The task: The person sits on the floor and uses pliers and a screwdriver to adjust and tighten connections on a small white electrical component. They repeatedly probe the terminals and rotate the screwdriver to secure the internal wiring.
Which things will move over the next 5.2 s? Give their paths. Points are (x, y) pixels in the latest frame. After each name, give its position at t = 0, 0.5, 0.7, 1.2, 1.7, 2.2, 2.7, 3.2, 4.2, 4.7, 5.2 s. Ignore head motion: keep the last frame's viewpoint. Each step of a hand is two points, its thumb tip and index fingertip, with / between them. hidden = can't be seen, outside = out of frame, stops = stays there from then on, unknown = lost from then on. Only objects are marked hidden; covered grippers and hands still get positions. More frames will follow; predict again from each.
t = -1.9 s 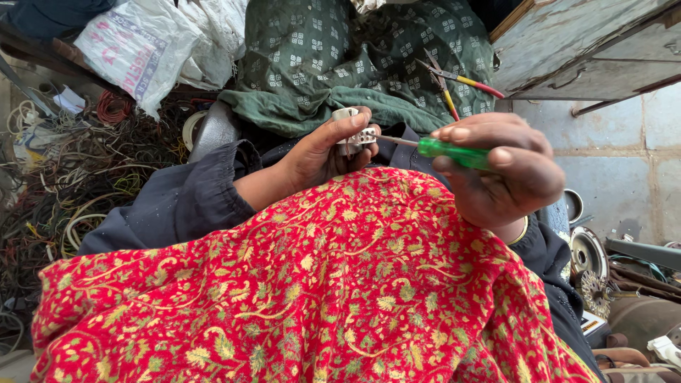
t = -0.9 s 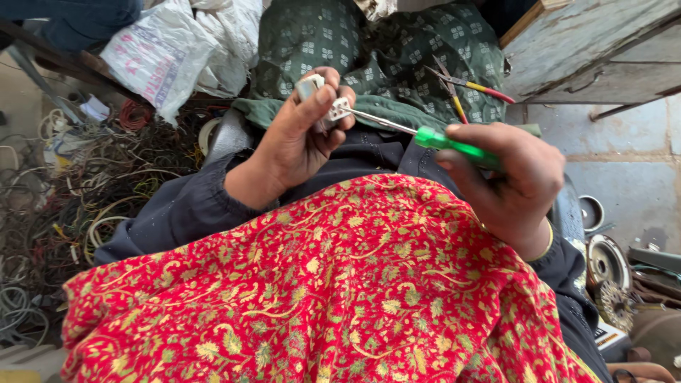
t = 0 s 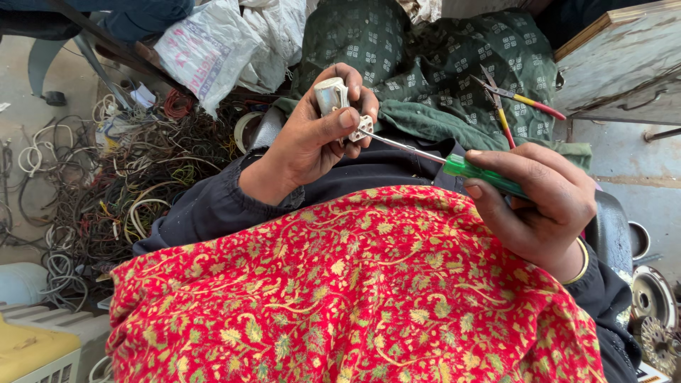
green-handled screwdriver: (452, 164) (453, 165) (456, 163) (467, 160) (469, 156) (472, 163) (470, 157) (450, 152) (462, 146) (484, 144) (442, 154)
white capacitor with terminal block: (339, 106) (339, 107) (341, 105) (350, 115) (351, 112) (356, 114) (355, 112) (361, 108) (373, 114) (371, 114) (366, 114)
left hand: (351, 111)/(353, 93) (356, 114)/(353, 93) (360, 114)/(356, 93) (373, 124)/(365, 107) (374, 119)/(362, 103) (380, 123)/(368, 106) (382, 123)/(370, 107) (387, 120)/(380, 102) (395, 125)/(390, 108) (393, 124)/(387, 108) (383, 123)/(379, 108)
right hand: (471, 177)/(481, 149) (469, 177)/(480, 152) (475, 173)/(484, 148) (487, 174)/(482, 142) (479, 178)/(484, 149) (477, 180)/(480, 144) (479, 173)/(475, 140) (474, 171)/(459, 139) (481, 152)/(470, 140) (486, 155)/(452, 134) (465, 172)/(449, 138)

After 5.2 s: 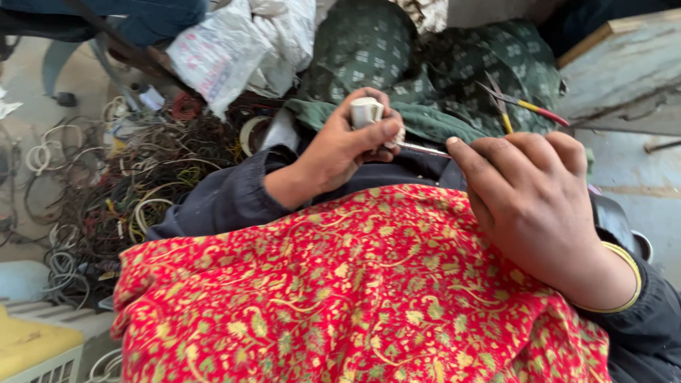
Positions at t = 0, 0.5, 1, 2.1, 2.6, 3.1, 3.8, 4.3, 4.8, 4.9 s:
green-handled screwdriver: (446, 155) (445, 155) (449, 155) (444, 171) (450, 174) (443, 180) (462, 157) (458, 130) stops
white capacitor with terminal block: (371, 117) (372, 116) (372, 115) (409, 138) (406, 141) (395, 142) (386, 140) stops
right hand: (468, 174)/(452, 140) (467, 181)/(452, 151) (474, 180)/(456, 149) (438, 175)/(442, 157) (440, 175)/(442, 157) (439, 173)/(443, 155) (442, 153)/(445, 142) (442, 143)/(435, 146) (436, 152)/(435, 144) (437, 152)/(437, 145)

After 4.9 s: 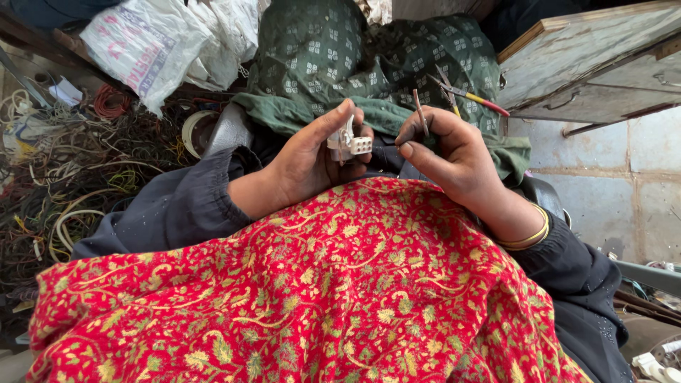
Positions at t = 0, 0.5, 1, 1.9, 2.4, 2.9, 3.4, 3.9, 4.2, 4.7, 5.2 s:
green-handled screwdriver: (426, 128) (431, 125) (432, 102) (376, 77) (375, 89) (398, 67) (423, 189) (406, 208) (409, 208) (402, 205) (402, 205)
white capacitor with terminal block: (348, 139) (344, 139) (361, 120) hidden hidden hidden hidden hidden hidden hidden hidden
white capacitor with terminal block: hidden hidden hidden hidden hidden hidden (303, 85) (308, 109) (307, 107) (310, 111) (301, 110)
left hand: (343, 106)/(358, 122) (350, 112)/(356, 117) (383, 101)/(390, 100) outside outside outside (314, 105)/(319, 69) (317, 143)/(324, 98) (315, 147)/(317, 99) (323, 154)/(322, 106) (318, 157)/(315, 106)
right hand: (404, 150)/(404, 143) (412, 145)/(414, 138) (407, 100)/(415, 95) (366, 90)/(368, 78) (368, 97)/(365, 85) (389, 93)/(394, 68) (423, 206)/(408, 155) (421, 219)/(392, 182) (423, 221)/(397, 182) (412, 216)/(387, 178) (410, 218)/(384, 179)

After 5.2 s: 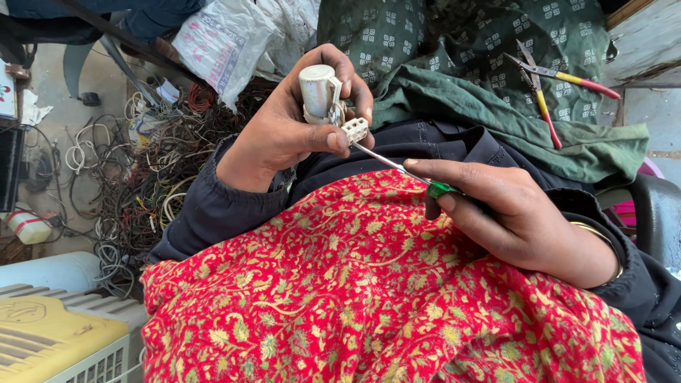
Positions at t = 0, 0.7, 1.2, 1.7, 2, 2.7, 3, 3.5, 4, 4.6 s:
green-handled screwdriver: (435, 187) (424, 152) (455, 155) (455, 152) (461, 159) (441, 159) (447, 167) (447, 162) (445, 156) (449, 162)
white capacitor with terminal block: (326, 100) (327, 96) (329, 106) (328, 105) (337, 104) (345, 105) (343, 104) (344, 100) (350, 102) (351, 105)
left hand: (342, 144)/(341, 94) (361, 132)/(341, 91) (366, 134)/(343, 99) (366, 134)/(344, 96) (372, 132)/(351, 95) (366, 129)/(373, 90) (361, 119)/(372, 96) (362, 113)/(370, 97) (364, 112)/(375, 95) (370, 117)/(377, 101)
right hand: (445, 201)/(415, 162) (449, 188)/(428, 143) (458, 168)/(454, 131) (467, 169)/(462, 133) (459, 179)/(457, 138) (456, 178)/(451, 148) (450, 181)/(450, 149) (448, 179)/(444, 145) (451, 176)/(442, 147) (447, 176)/(439, 142)

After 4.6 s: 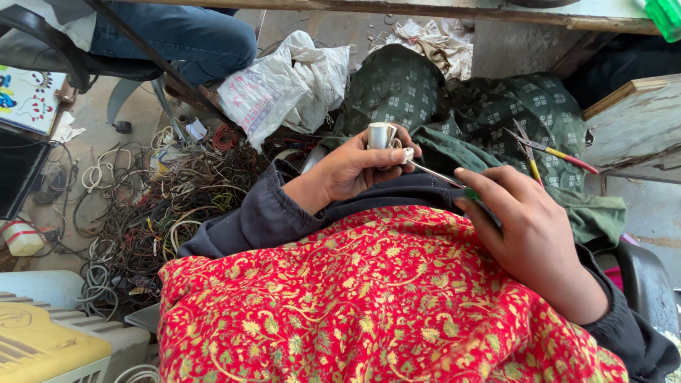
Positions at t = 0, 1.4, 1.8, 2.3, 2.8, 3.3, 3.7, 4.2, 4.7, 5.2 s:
green-handled screwdriver: (466, 190) (464, 189) (462, 187) (468, 195) (457, 201) (453, 203) (451, 202) (442, 184) (451, 184) (457, 187)
left hand: (400, 151)/(406, 140) (400, 151)/(404, 140) (398, 148)/(403, 139) (382, 145)/(402, 132) (382, 150)/(399, 133) (384, 158)/(397, 134) (390, 172)/(396, 143) (394, 167)/(398, 143) (396, 162)/(399, 139) (396, 160)/(400, 138)
right hand: (464, 202)/(460, 173) (461, 202)/(464, 183) (460, 202)/(461, 181) (463, 210)/(462, 176) (460, 215)/(448, 185) (461, 211)/(446, 190) (464, 212)/(449, 195) (459, 208)/(443, 180) (456, 198)/(448, 173) (454, 197)/(453, 176)

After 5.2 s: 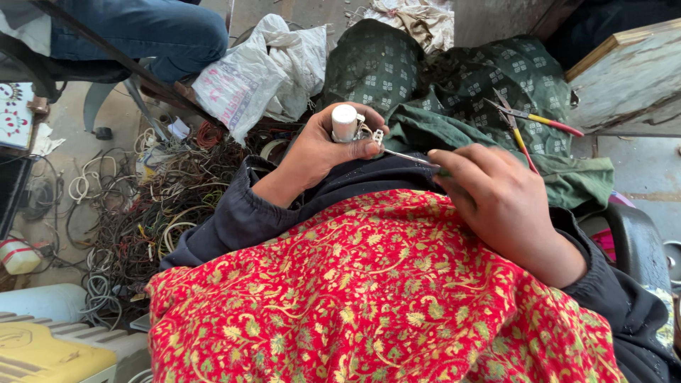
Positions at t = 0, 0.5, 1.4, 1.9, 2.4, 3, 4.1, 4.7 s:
green-handled screwdriver: (439, 169) (447, 167) (436, 162) (443, 159) (435, 162) (434, 170) (432, 173) (425, 159)
left hand: (375, 147)/(377, 124) (373, 147)/(376, 121) (364, 138)/(368, 118) (352, 130)/(357, 114) (352, 125)/(365, 110) (348, 124)/(368, 109) (359, 139)/(368, 117) (368, 148)/(369, 125)

